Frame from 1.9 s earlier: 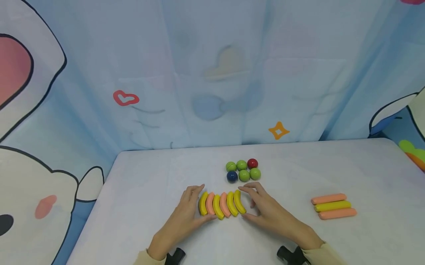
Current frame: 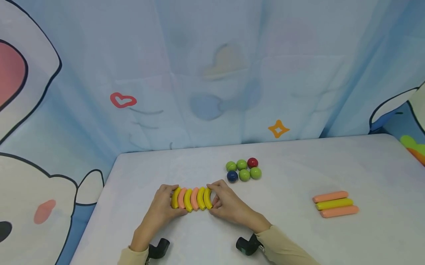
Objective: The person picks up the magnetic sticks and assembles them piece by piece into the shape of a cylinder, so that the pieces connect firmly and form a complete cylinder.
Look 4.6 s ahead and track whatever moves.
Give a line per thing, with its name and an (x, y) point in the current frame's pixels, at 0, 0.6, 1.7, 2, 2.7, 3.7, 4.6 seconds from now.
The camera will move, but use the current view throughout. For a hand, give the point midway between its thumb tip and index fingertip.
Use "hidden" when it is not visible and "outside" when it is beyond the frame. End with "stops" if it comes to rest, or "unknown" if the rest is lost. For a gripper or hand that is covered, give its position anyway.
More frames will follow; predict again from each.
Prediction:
yellow curved magnetic stick: (207, 198) (205, 198) (217, 202) (221, 204) (229, 206) (230, 204) (233, 204)
dark blue magnetic ball: (232, 177) (232, 177) (229, 188) (239, 196) (250, 203) stops
left hand: (197, 197) (197, 193) (231, 199) (234, 203) (241, 204) (243, 202) (246, 203)
right hand: (222, 196) (227, 189) (239, 187) (248, 195) (255, 204) stops

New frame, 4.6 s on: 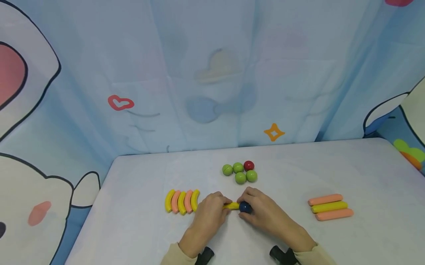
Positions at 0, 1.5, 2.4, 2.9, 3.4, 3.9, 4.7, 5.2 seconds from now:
yellow curved magnetic stick: (229, 207) (260, 198) (260, 197) (257, 197) (254, 199) (254, 199) (258, 197) (260, 197)
yellow curved magnetic stick: (195, 199) (195, 199) (195, 199) (195, 199) (195, 199) (195, 199) (202, 201) (207, 201)
dark blue magnetic ball: (245, 208) (277, 204) (276, 203) (272, 204) (268, 205) (267, 205) (264, 217) (266, 216)
green magnetic ball: (240, 178) (243, 178) (237, 202) (236, 202) (237, 202) (236, 202) (241, 192) (243, 191)
left hand: (242, 205) (254, 179) (251, 201) (251, 201) (252, 201) (250, 199) (217, 191) (216, 201)
right hand: (250, 208) (276, 200) (275, 199) (272, 199) (268, 200) (265, 199) (265, 197) (267, 196)

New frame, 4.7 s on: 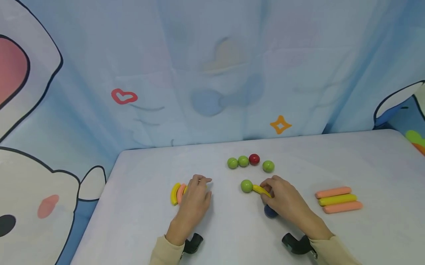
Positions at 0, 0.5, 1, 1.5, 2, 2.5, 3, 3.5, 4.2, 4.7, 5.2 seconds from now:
yellow curved magnetic stick: (264, 191) (266, 191) (262, 191) (259, 194) (259, 195) (259, 195) (258, 195) (260, 196) (261, 197) (274, 210) (287, 216)
yellow curved magnetic stick: (208, 195) (212, 195) (227, 193) (232, 191) (233, 190) (234, 190) (235, 190) (236, 190) (231, 192) (245, 188) (261, 189)
dark blue magnetic ball: (270, 211) (272, 210) (270, 209) (266, 215) (266, 215) (267, 215) (267, 214) (266, 214) (267, 218) (269, 226) (276, 231)
green magnetic ball: (246, 186) (248, 185) (246, 186) (243, 188) (243, 188) (244, 189) (245, 189) (243, 188) (248, 189) (263, 191) (279, 196)
left hand: (222, 185) (222, 195) (239, 192) (244, 190) (250, 187) (257, 186) (256, 187) (253, 187) (242, 193) (254, 186) (279, 165)
right hand: (271, 191) (273, 190) (269, 190) (266, 193) (266, 193) (269, 217) (269, 217) (267, 190) (267, 191) (266, 190) (284, 195)

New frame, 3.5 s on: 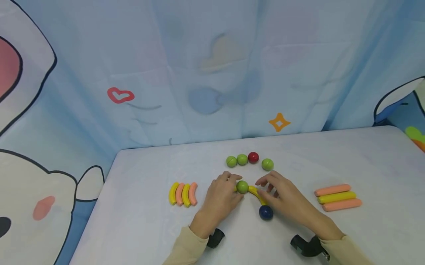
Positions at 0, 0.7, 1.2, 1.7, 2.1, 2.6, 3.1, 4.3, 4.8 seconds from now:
yellow curved magnetic stick: (259, 195) (261, 195) (273, 209) (286, 214) (289, 215) (288, 213) (279, 208) (267, 204) (267, 204)
yellow curved magnetic stick: (235, 188) (230, 191) (245, 187) (260, 188) (267, 188) (262, 185) (256, 180) (247, 177) (247, 178)
dark blue magnetic ball: (266, 213) (266, 217) (268, 225) (276, 229) (277, 229) (277, 226) (268, 219) (255, 214) (254, 214)
green magnetic ball: (242, 187) (247, 188) (262, 190) (278, 194) (282, 194) (280, 192) (273, 187) (262, 184) (262, 184)
green magnetic ball: (267, 164) (267, 164) (267, 164) (267, 164) (254, 172) (238, 182) (234, 184) stops
left hand: (252, 185) (241, 191) (253, 185) (278, 163) (277, 174) (248, 179) (248, 181) (246, 180) (235, 177)
right hand: (266, 189) (266, 190) (265, 189) (283, 193) (286, 193) (284, 191) (277, 187) (266, 183) (267, 183)

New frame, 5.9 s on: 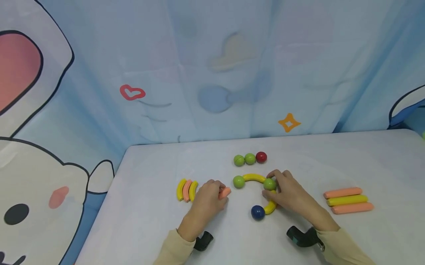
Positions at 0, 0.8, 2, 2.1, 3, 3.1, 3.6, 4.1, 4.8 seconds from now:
yellow curved magnetic stick: (272, 204) (269, 207) (260, 212) (257, 212) (249, 212) (248, 212) (253, 211) (250, 213) (250, 213)
yellow curved magnetic stick: (254, 177) (255, 177) (254, 179) (254, 179) (254, 179) (254, 179) (257, 181) (260, 184) (261, 184)
pink curved magnetic stick: (224, 194) (228, 189) (229, 190) (229, 190) (231, 186) (232, 186) (233, 184) (236, 183) (236, 183)
dark blue magnetic ball: (258, 212) (252, 212) (248, 212) (245, 212) (235, 206) (235, 207) (236, 208) (234, 205) (233, 204)
green magnetic ball: (270, 184) (269, 187) (268, 189) (267, 191) (267, 196) (266, 196) (266, 199) (267, 204) (267, 204)
green magnetic ball: (238, 182) (238, 180) (240, 178) (240, 178) (240, 178) (240, 178) (240, 178) (247, 178) (248, 178)
left hand: (237, 193) (241, 187) (244, 185) (244, 184) (246, 181) (247, 180) (251, 208) stops
right hand: (275, 183) (272, 183) (256, 213) (253, 213) (246, 201) (251, 197) (274, 201) (273, 207) (274, 207)

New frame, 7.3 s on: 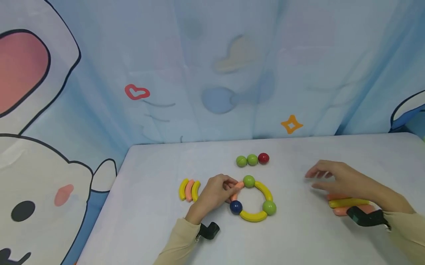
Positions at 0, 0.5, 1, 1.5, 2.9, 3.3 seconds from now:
pink straight magnetic stick: (339, 197) (343, 192) (338, 189) (275, 176) (249, 168) (249, 169)
right hand: (315, 181) (340, 190) (336, 189) (278, 175) (258, 166) (271, 160)

